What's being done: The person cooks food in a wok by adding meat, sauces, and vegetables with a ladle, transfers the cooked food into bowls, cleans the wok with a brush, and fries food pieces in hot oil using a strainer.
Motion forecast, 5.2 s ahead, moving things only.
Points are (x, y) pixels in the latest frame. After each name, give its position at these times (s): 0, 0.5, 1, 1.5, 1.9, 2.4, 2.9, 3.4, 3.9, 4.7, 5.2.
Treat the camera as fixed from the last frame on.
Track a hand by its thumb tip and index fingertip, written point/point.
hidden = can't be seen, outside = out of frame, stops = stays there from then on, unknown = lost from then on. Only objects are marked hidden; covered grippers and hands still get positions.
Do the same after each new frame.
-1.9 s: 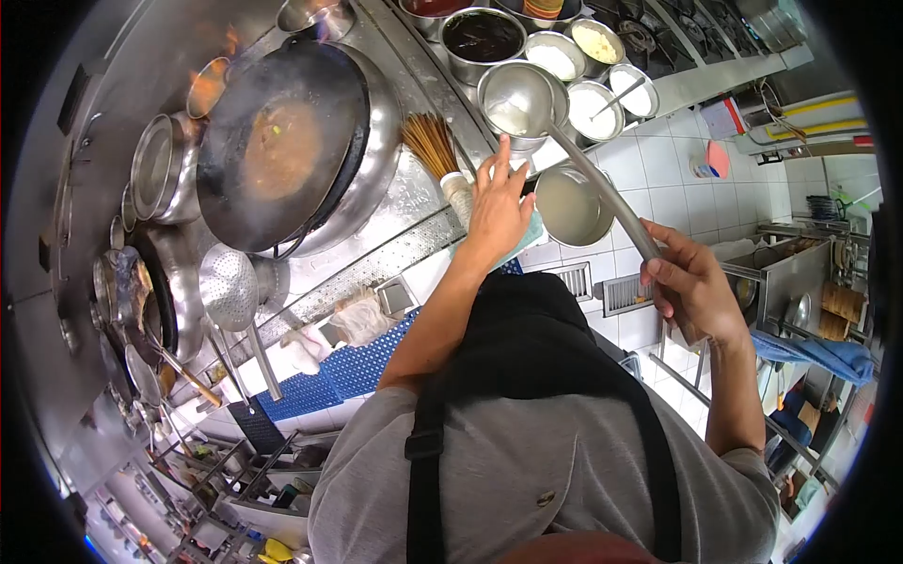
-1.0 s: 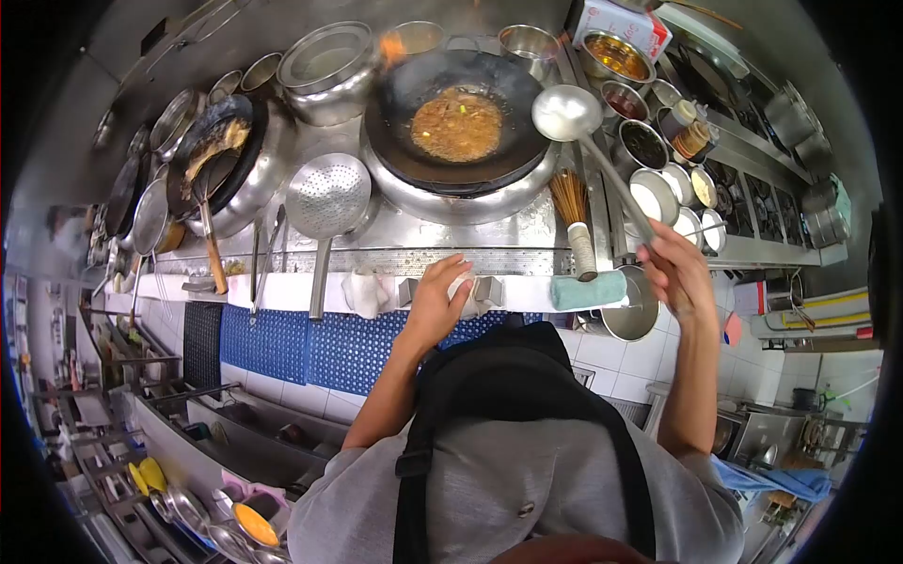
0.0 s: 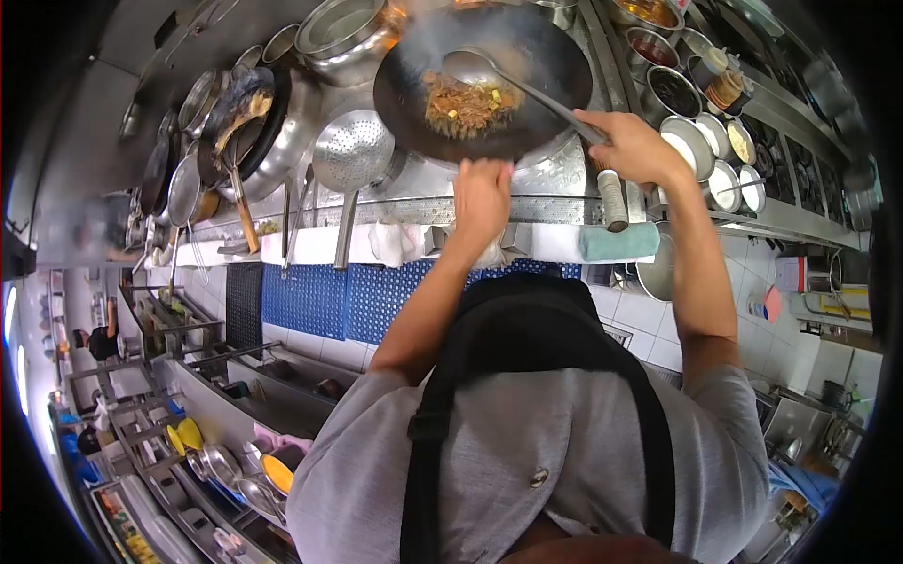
long steel ladle: (533, 93) (532, 97) (532, 120) (522, 111) (515, 107) (533, 87) (570, 104) (722, 202) (708, 216) (708, 178) (543, 128)
small white cloth: (394, 244) (394, 244) (394, 244) (394, 244) (394, 244) (394, 244) (394, 244) (394, 244) (387, 238) (383, 237) (476, 134)
left hand: (509, 165)/(504, 169) (515, 185)/(513, 184) (513, 173)/(507, 177) (496, 157)/(493, 162) (504, 176)/(498, 180) (495, 177)/(495, 178) (504, 150)/(500, 135) (453, 223)/(446, 208) (395, 236)/(363, 232) (370, 240)/(379, 218) (463, 120)/(471, 119)
right hand: (598, 153)/(580, 119) (616, 165)/(596, 125) (634, 183)/(601, 139) (597, 201)/(585, 159) (615, 175)/(591, 135) (604, 170)/(597, 134) (627, 189)/(624, 155) (713, 300)/(729, 271) (709, 290)/(717, 265) (728, 264)/(723, 245) (604, 195)/(597, 161)

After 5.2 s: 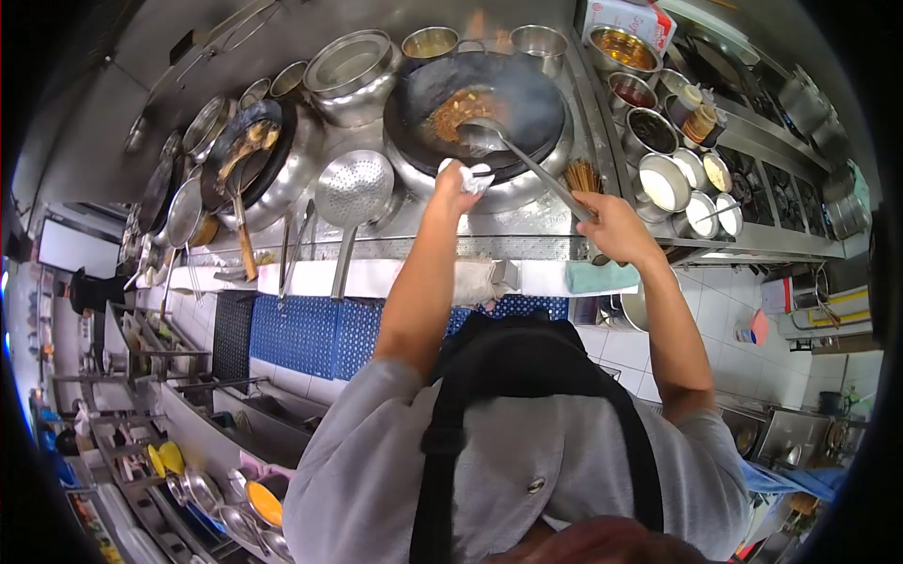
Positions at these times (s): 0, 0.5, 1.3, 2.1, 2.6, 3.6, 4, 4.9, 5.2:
long steel ladle: (532, 166) (516, 162) (559, 156) (559, 118) (437, 374) outside outside outside outside
black wok: (474, 116) (476, 122) (480, 117) (466, 157) (385, 354) (394, 486) (398, 473) stops
small white cloth: (470, 176) (484, 180) (501, 176) (524, 262) (462, 433) (474, 525) (478, 516) stops
left hand: (459, 162)/(466, 162) (477, 171)/(481, 170) (492, 168)/(498, 167) (508, 242)/(508, 237) (456, 435)/(452, 427) (471, 530)/(467, 523) (475, 521)/(473, 513) stops
right hand: (586, 224)/(580, 195) (592, 210)/(571, 179) (634, 198)/(614, 168) (611, 208)/(604, 165) (547, 386)/(516, 368) (432, 561)/(405, 555) (434, 543)/(404, 542) (428, 535)/(400, 544) (427, 541)/(399, 552)

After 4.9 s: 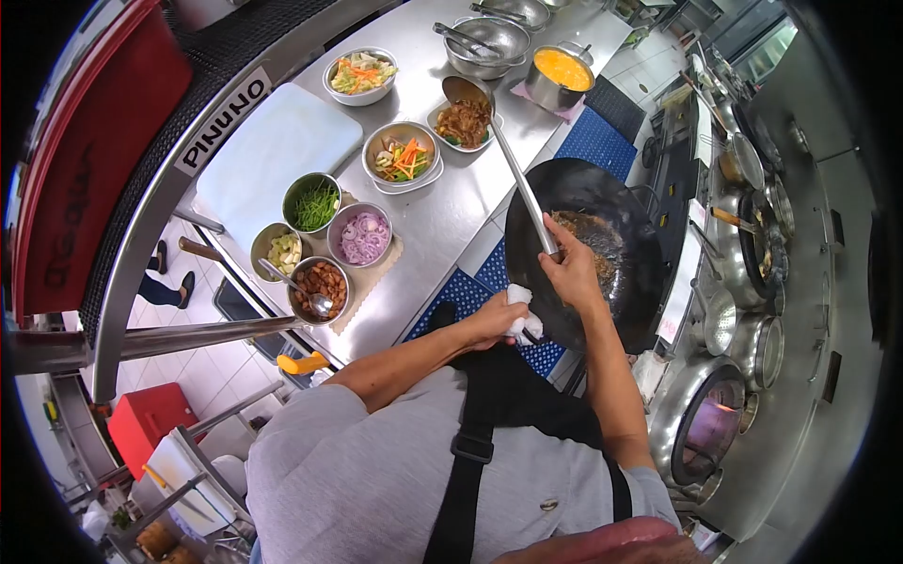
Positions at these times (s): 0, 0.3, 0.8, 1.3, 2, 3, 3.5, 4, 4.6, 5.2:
long steel ladle: (511, 162) (513, 154) (508, 162) (509, 164) (525, 178) (587, 316) (562, 319) (600, 328) (561, 226) (510, 169)
black wok: (586, 254) (581, 258) (576, 259) (570, 259) (579, 255) (598, 265) (586, 271) (600, 268) (559, 274) (552, 256)
small white cloth: (523, 313) (520, 315) (514, 318) (510, 317) (516, 309) (520, 306) (525, 299) (526, 308) (508, 316) (500, 315)
left hand: (527, 313)/(532, 310) (525, 314)/(529, 311) (518, 318)/(522, 311) (514, 318)/(518, 308) (524, 310)/(527, 301) (527, 303)/(528, 295) (533, 297)/(529, 290) (533, 307)/(532, 296) (514, 310)/(516, 308) (504, 313)/(505, 303)
right hand: (545, 256)/(548, 216) (547, 254)/(550, 212) (545, 269)/(547, 229) (540, 274)/(543, 235) (549, 265)/(547, 230) (584, 390)/(586, 366) (573, 398)/(567, 373) (578, 400)/(593, 375) (574, 335)/(583, 294) (545, 268)/(548, 227)

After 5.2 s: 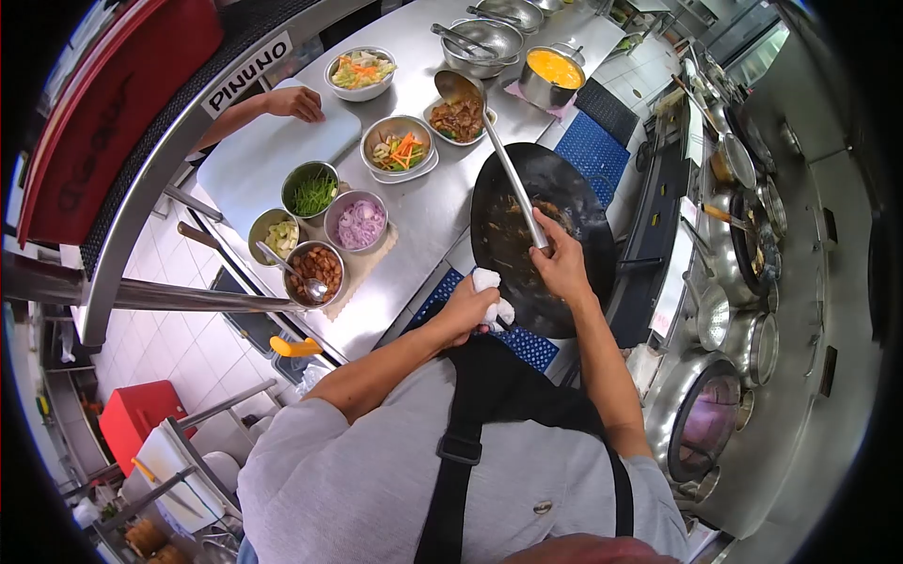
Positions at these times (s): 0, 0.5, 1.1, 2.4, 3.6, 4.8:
long steel ladle: (502, 155) (503, 151) (679, 204) (766, 415) (771, 414) (724, 440)
black wok: (543, 237) (541, 219) (609, 225) (703, 415) stops
small white cloth: (492, 298) (494, 283) (565, 278) (701, 406) (682, 323) (699, 339)
left hand: (497, 294)/(498, 286) (497, 281)/(495, 272) (569, 278)/(571, 270) (702, 407)/(699, 406) (679, 328)/(686, 318) (713, 442)/(694, 452)
right hand: (536, 251)/(539, 210) (537, 250)/(540, 212) (654, 321)/(663, 279) (752, 421)/(750, 423) (748, 435)/(752, 438) (674, 458)/(670, 470)

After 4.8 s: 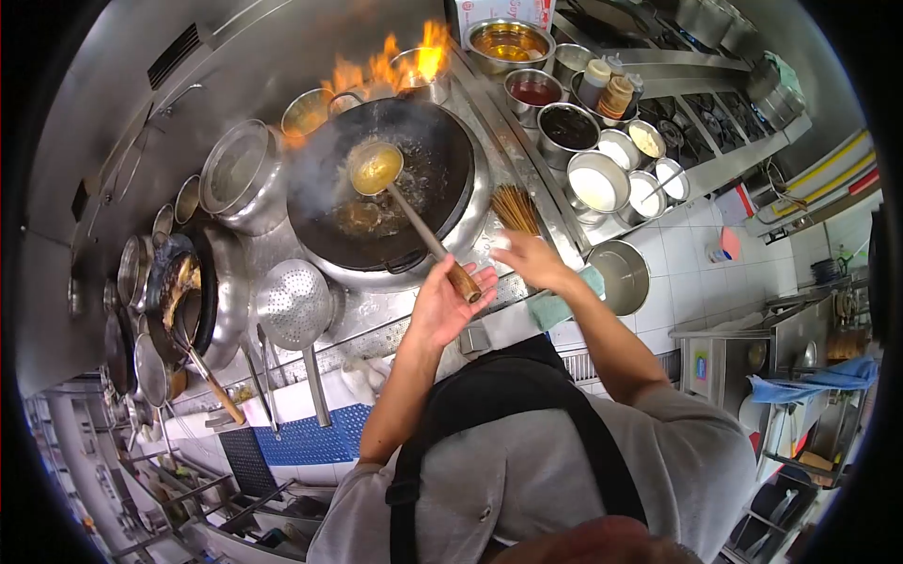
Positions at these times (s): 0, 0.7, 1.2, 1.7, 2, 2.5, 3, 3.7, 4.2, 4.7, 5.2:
long steel ladle: (412, 219) (343, 278) (360, 261) (337, 268) (338, 268) (329, 273) (338, 271) (297, 279) (287, 287) (278, 270) (342, 309)
bamboo wok brush: (516, 216) (396, 191) (382, 188) (392, 179) (384, 173) (378, 160) (364, 204) (368, 147) (331, 140) (356, 118) (359, 150)
left hand: (441, 253)/(475, 258) (332, 339)/(329, 321) (377, 316)/(369, 302) (343, 322)/(328, 301) (341, 332)/(329, 315) (342, 328)/(347, 319) (338, 318)/(361, 306) (352, 361)/(343, 348) (326, 377)/(313, 373) (347, 369)/(336, 359) (380, 409)/(361, 385)
right hand: (496, 259)/(501, 228) (428, 190)/(421, 171) (408, 177)/(394, 175) (419, 177)/(410, 173) (414, 176)/(401, 168) (402, 173)/(392, 151) (396, 199)/(383, 181) (391, 150)/(381, 127) (391, 156)/(373, 127) (387, 136)/(370, 107) (398, 155)/(385, 133)

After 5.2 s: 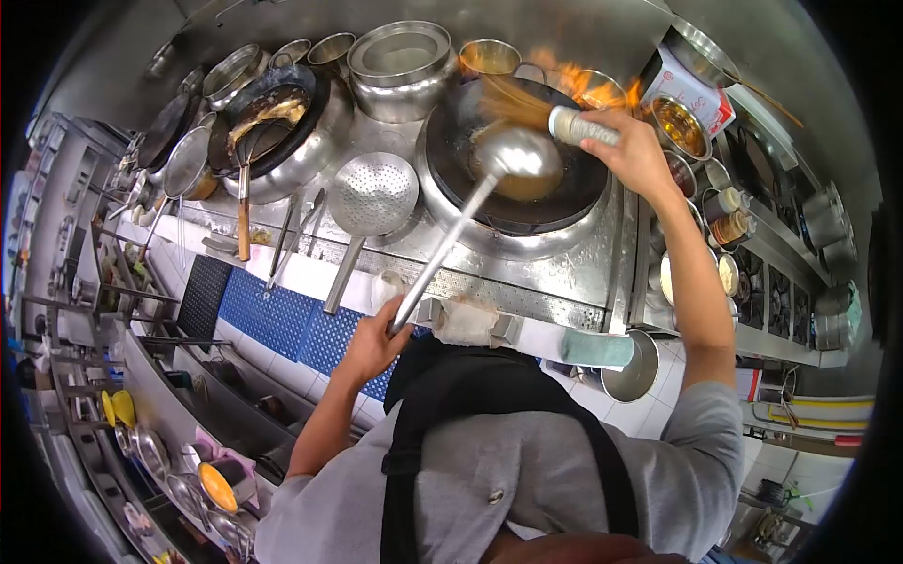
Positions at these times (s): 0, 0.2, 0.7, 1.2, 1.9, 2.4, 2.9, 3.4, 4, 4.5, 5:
long steel ladle: (463, 221) (510, 283) (570, 262) (615, 272) (612, 285) stops
bamboo wok brush: (547, 117) (559, 168) (550, 131) (545, 152) (478, 169) (501, 137) (486, 155) (518, 197) (528, 154) (507, 143) (570, 171)
perforated steel strainer: (370, 203) (370, 203) (370, 203) (370, 203) (368, 213) (358, 226) stops
left hand: (412, 330)/(410, 298) (440, 349)/(448, 317) (531, 325)/(539, 293) (599, 357)/(611, 343) (342, 300)/(334, 295) (472, 238)/(468, 223) (534, 234)/(522, 236) stops
right hand: (595, 146)/(594, 123) (581, 157)/(580, 146) (561, 137)/(568, 135) (562, 158)/(563, 148) (511, 183)/(512, 173) (523, 146)/(524, 142) (509, 164)/(510, 155) (553, 202)/(549, 186) (547, 161)/(544, 150) (524, 159)/(524, 148) (588, 183)/(584, 170)

